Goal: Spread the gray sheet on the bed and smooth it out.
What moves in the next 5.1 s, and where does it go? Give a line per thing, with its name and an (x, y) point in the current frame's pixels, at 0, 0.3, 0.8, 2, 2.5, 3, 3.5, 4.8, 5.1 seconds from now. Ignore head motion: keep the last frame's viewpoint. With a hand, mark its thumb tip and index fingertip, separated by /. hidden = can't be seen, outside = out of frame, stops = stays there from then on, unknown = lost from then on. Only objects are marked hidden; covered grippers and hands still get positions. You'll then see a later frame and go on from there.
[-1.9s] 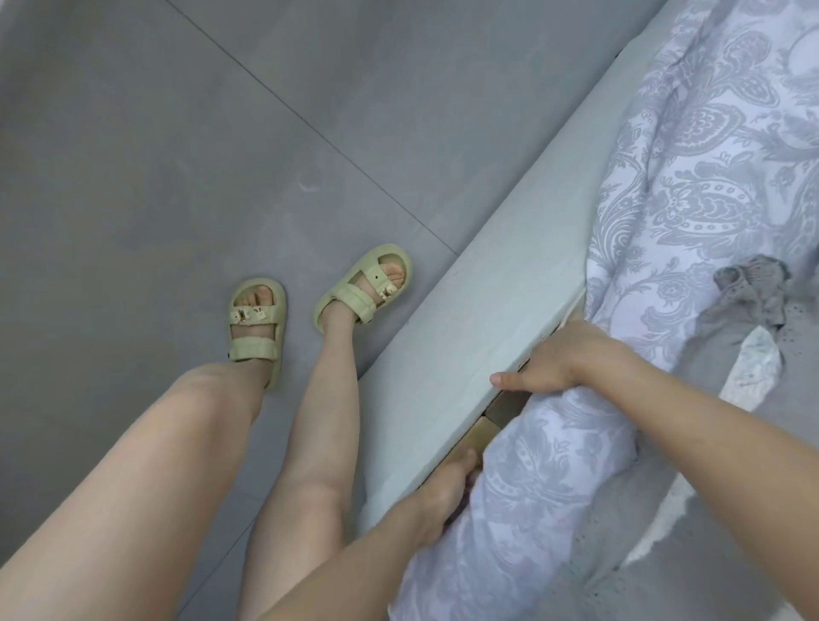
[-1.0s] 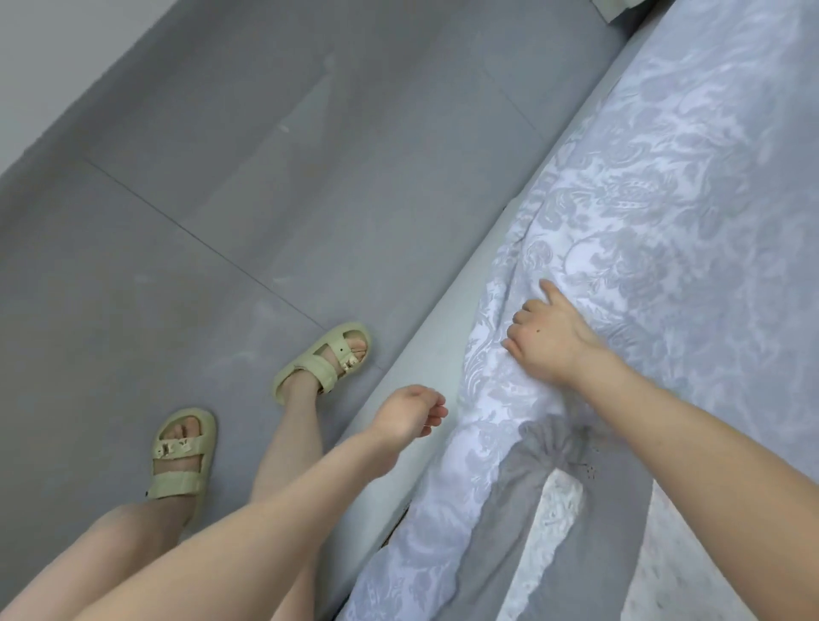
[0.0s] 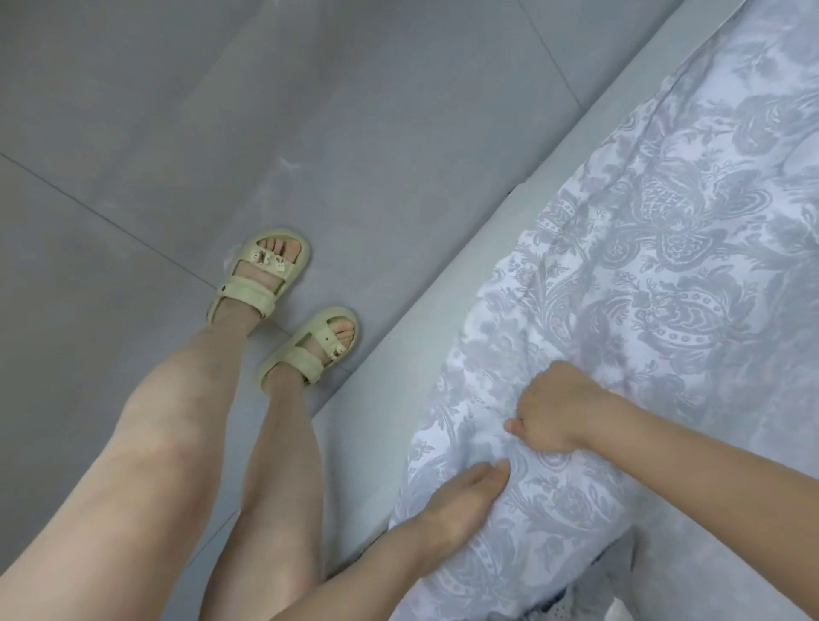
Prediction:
gray floral bed sheet: (665, 307) (680, 312) (710, 313) (721, 353) (761, 358) outside outside outside outside
left hand: (516, 452)/(521, 472) (463, 401)/(462, 397) (529, 401)/(551, 416) (464, 456)/(480, 504) (473, 432)/(498, 478) (507, 311)/(518, 339) (638, 203)/(663, 217) (728, 81)/(694, 92) (783, 126)/(797, 130)
right hand: (494, 412)/(527, 424) (521, 414)/(529, 410) (511, 362)/(514, 358) (510, 406)/(545, 370) (718, 425)/(747, 389) (548, 373)/(602, 389) (813, 294)/(761, 329) outside/(777, 142) outside

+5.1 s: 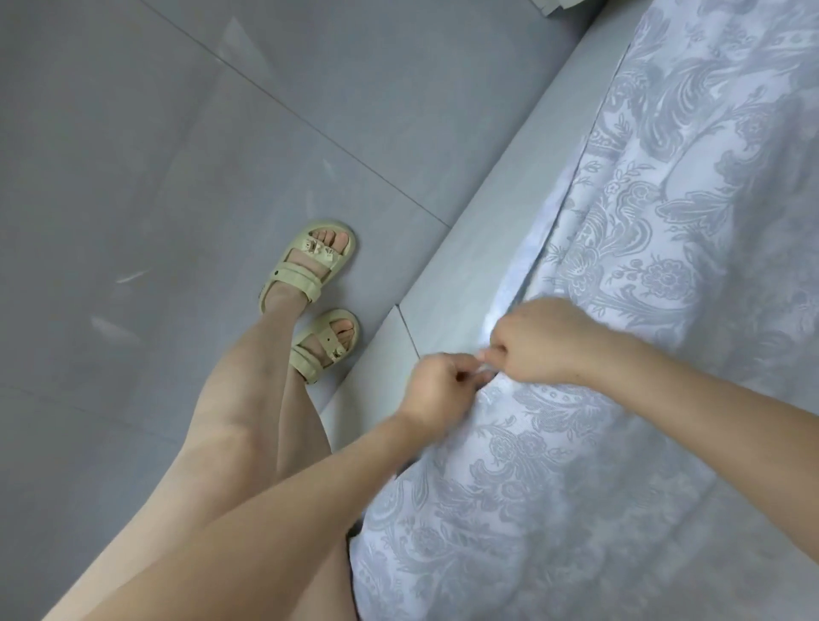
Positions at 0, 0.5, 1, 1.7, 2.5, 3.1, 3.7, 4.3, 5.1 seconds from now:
gray floral bed sheet: (665, 320) (668, 423) (640, 421) (700, 409) outside outside outside outside outside
left hand: (478, 371)/(468, 394) (505, 352)/(521, 387) (476, 400)/(485, 426) (477, 407)/(444, 418) (713, 44)/(695, 90) (783, 12)/(793, 36) outside/(755, 11) outside/(765, 56) outside
right hand: (470, 350)/(503, 358) (498, 347)/(512, 357) (521, 356)/(535, 350) (579, 302)/(641, 297) outside outside outside outside outside

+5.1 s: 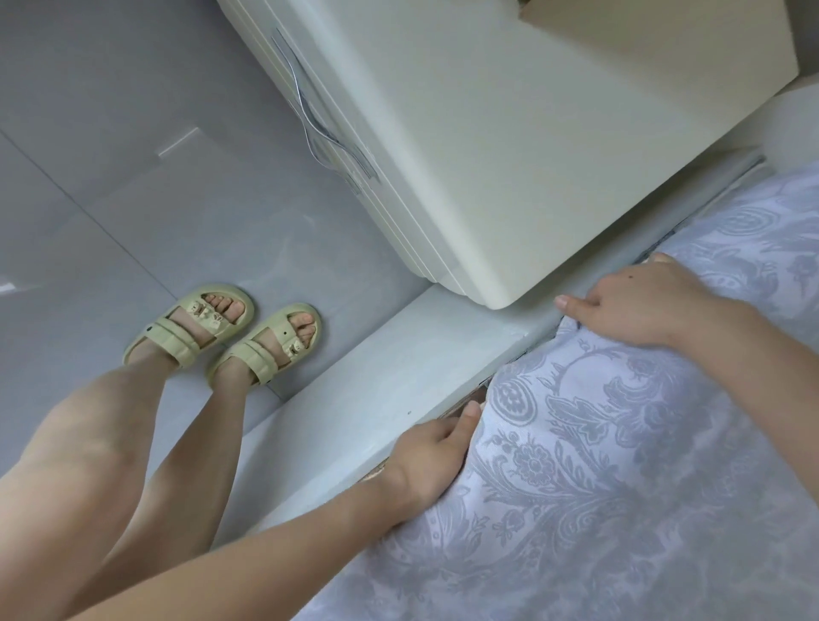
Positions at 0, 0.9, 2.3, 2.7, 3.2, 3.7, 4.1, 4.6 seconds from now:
gray floral bed sheet: (614, 461) (591, 470) outside (706, 604) (695, 559) (701, 526) (722, 531) (738, 617)
left hand: (475, 403)/(491, 440) (369, 425)/(393, 475) (598, 358)/(541, 360) (626, 307)/(589, 353) (594, 298)/(573, 337) (598, 280)/(610, 350) (665, 227)/(617, 307) outside/(817, 258)
right hand: (555, 289)/(587, 321) (523, 299)/(561, 321) (668, 587)/(673, 578) (585, 511)/(591, 504) (594, 516)/(593, 503) (540, 396)/(618, 393) (593, 418)/(666, 399) (621, 528)/(671, 504)

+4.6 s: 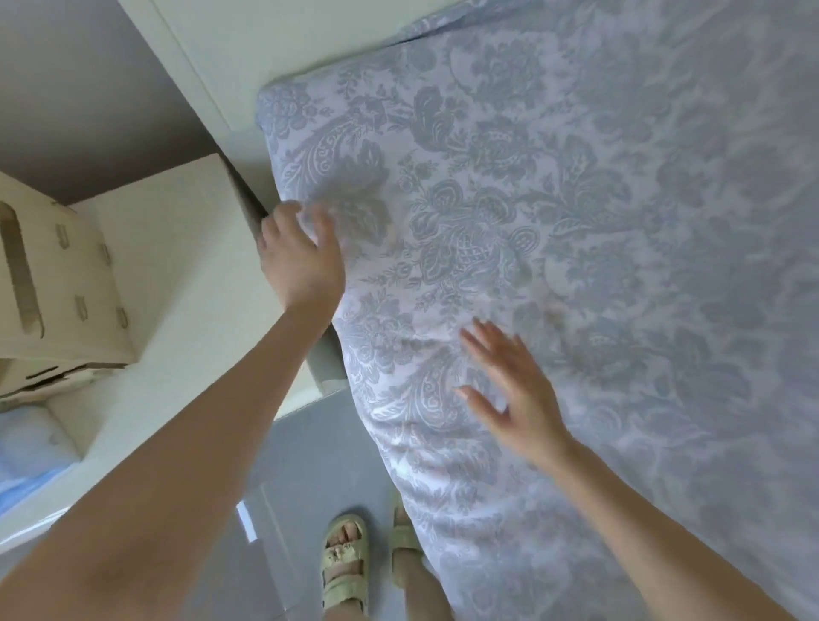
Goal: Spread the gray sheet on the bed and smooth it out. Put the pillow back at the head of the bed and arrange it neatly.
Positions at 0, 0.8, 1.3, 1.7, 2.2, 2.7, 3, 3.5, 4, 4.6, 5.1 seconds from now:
gray floral bed sheet: (576, 282) outside stops
left hand: (308, 205)/(299, 208) (519, 521)/(545, 421) outside outside outside outside outside outside unknown
right hand: (456, 380)/(459, 328) outside outside outside outside unknown

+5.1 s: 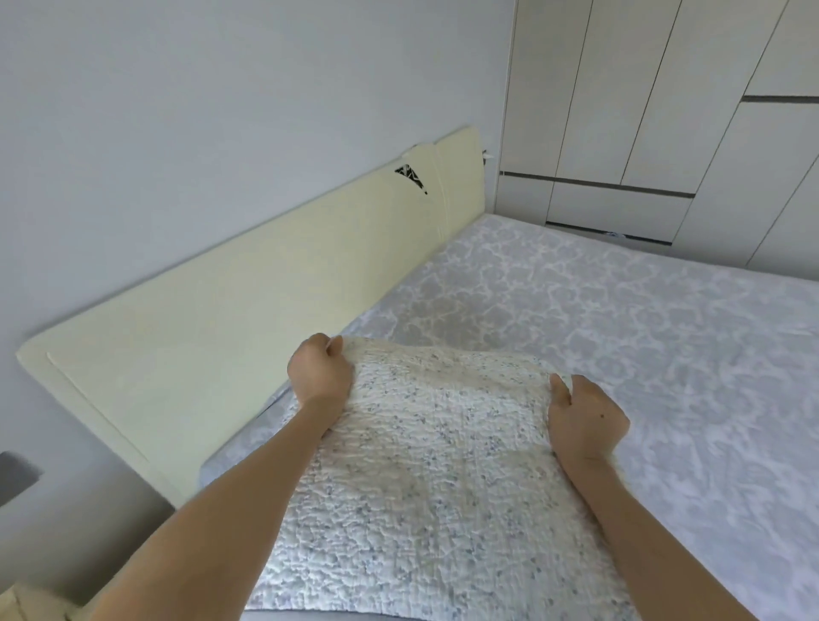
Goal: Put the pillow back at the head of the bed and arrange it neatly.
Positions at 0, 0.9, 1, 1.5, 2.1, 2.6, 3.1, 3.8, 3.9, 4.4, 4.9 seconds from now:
white floral pillow with gray ruffle: (442, 474) (429, 447) (440, 445) (438, 430) (393, 422) (409, 368) stops
left hand: (324, 343)/(327, 362) (359, 362)/(350, 371) (377, 366)/(365, 377) (384, 330)/(381, 334) (353, 366)/(335, 364) (372, 389)/(369, 369) (556, 405)/(563, 373) outside outside outside (816, 593)/(791, 595)
right hand: (556, 379)/(568, 405) (468, 409)/(483, 424) (474, 406)/(501, 422) (483, 371)/(478, 374) (420, 409)/(437, 428) (459, 432)/(464, 434) (691, 522)/(709, 534) outside outside outside outside

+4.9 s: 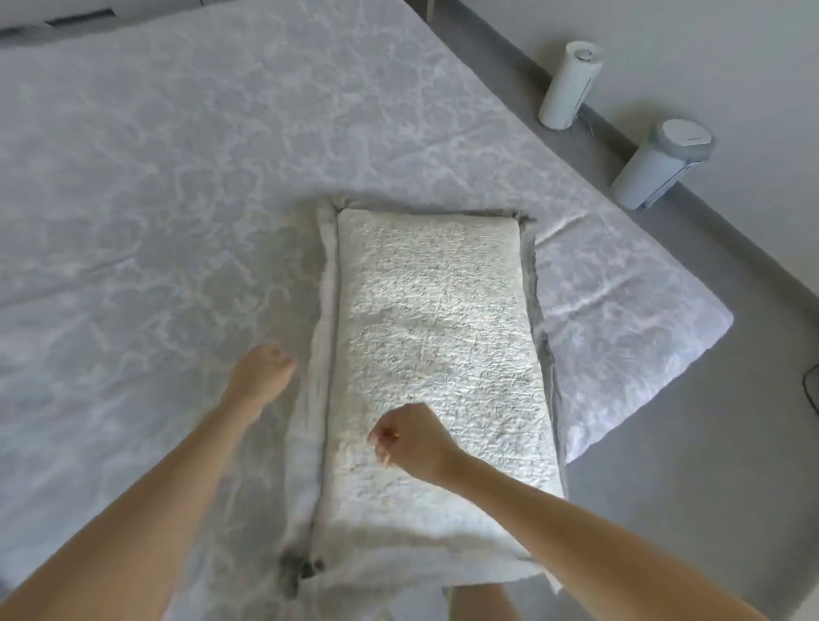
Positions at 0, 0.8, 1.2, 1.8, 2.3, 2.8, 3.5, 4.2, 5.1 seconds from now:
white floral pillow with gray ruffle: (435, 378) (435, 392) (423, 385) (147, 280) outside outside outside outside outside
left hand: (296, 356)/(291, 370) (377, 370)/(356, 393) (335, 303)/(320, 317) outside outside outside outside outside outside
right hand: (393, 436)/(381, 451) (486, 361)/(512, 365) (521, 306)/(515, 327) (190, 122)/(173, 141) outside outside outside outside outside

